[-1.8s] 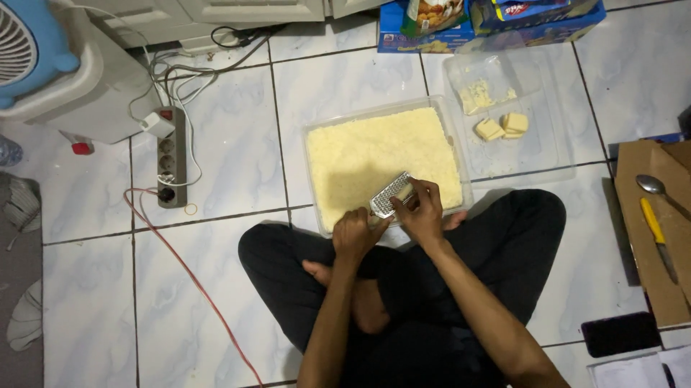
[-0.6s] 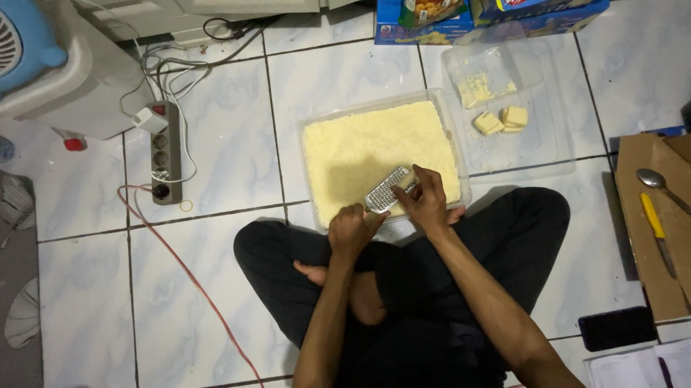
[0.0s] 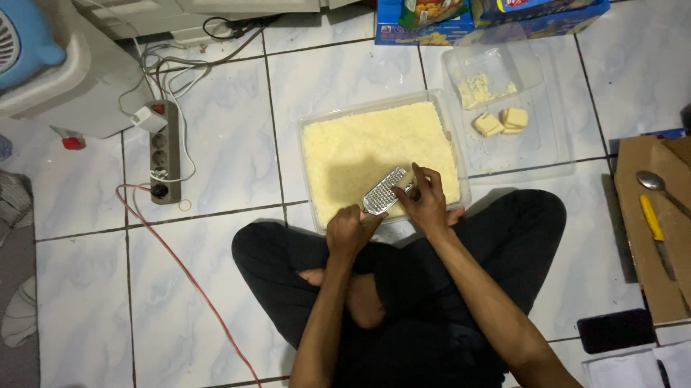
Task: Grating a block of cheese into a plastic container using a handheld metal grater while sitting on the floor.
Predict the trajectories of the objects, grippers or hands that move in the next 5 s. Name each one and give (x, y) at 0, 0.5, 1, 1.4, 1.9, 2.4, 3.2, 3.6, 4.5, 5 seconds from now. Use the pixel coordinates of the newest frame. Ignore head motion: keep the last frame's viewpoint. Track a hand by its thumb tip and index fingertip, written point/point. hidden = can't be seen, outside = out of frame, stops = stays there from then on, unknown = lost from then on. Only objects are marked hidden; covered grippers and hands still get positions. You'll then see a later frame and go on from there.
small block of cheese: (406, 180) (404, 179) (403, 181) (407, 181) (404, 183) (380, 199) (380, 199) (383, 196) stops
left hand: (387, 217)/(359, 219) (386, 217)/(360, 220) (386, 217)/(360, 220) (388, 216)/(360, 220) (390, 215)/(362, 217) (374, 210)/(364, 218) (371, 212)/(363, 219) (378, 212)/(363, 218) (378, 214)/(360, 219) (386, 214)/(361, 219)
right hand: (394, 188)/(414, 165) (392, 189)/(411, 164) (392, 190)/(409, 167) (396, 187)/(414, 166) (391, 189)/(411, 167) (374, 208)/(381, 186) (377, 207)/(382, 186) (378, 204)/(382, 184) (376, 203)/(380, 187) (380, 200)/(385, 183)

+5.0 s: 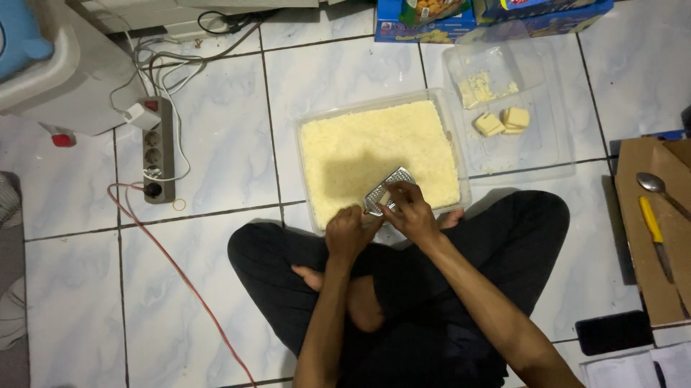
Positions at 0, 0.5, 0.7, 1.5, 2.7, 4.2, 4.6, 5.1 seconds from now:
small block of cheese: (384, 197) (387, 194) (390, 194) (392, 191) (397, 186) (408, 180) stops
right hand: (379, 202)/(385, 185) (382, 199)/(390, 183) (383, 197)/(392, 182) (382, 197)/(394, 182) (389, 190)/(401, 175) (400, 185)/(416, 168) stops

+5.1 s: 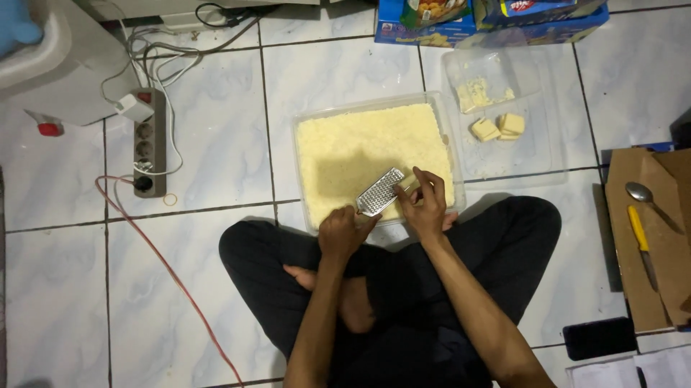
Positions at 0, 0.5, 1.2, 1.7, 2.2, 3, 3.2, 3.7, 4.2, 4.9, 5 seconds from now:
small block of cheese: (408, 181) (402, 183) (397, 184) (384, 185) (376, 194) (379, 189) (376, 191) stops
right hand: (399, 185)/(416, 169) (389, 189)/(410, 169) (385, 191)/(403, 171) (374, 192)/(387, 174) (369, 200)/(380, 182) (370, 196)/(385, 177) (366, 200)/(381, 181) stops

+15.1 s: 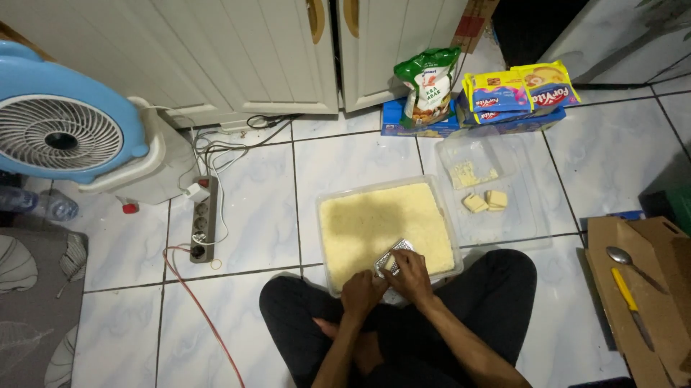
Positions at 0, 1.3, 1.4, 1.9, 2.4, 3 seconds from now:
small block of cheese: (390, 262) (395, 258) (396, 257) (404, 251) (413, 238) (385, 265)
right hand: (382, 268)/(389, 250) (385, 264)/(395, 246) (386, 262)/(397, 245) (394, 257)/(406, 240) (403, 243)/(416, 227) (378, 272)/(384, 252)

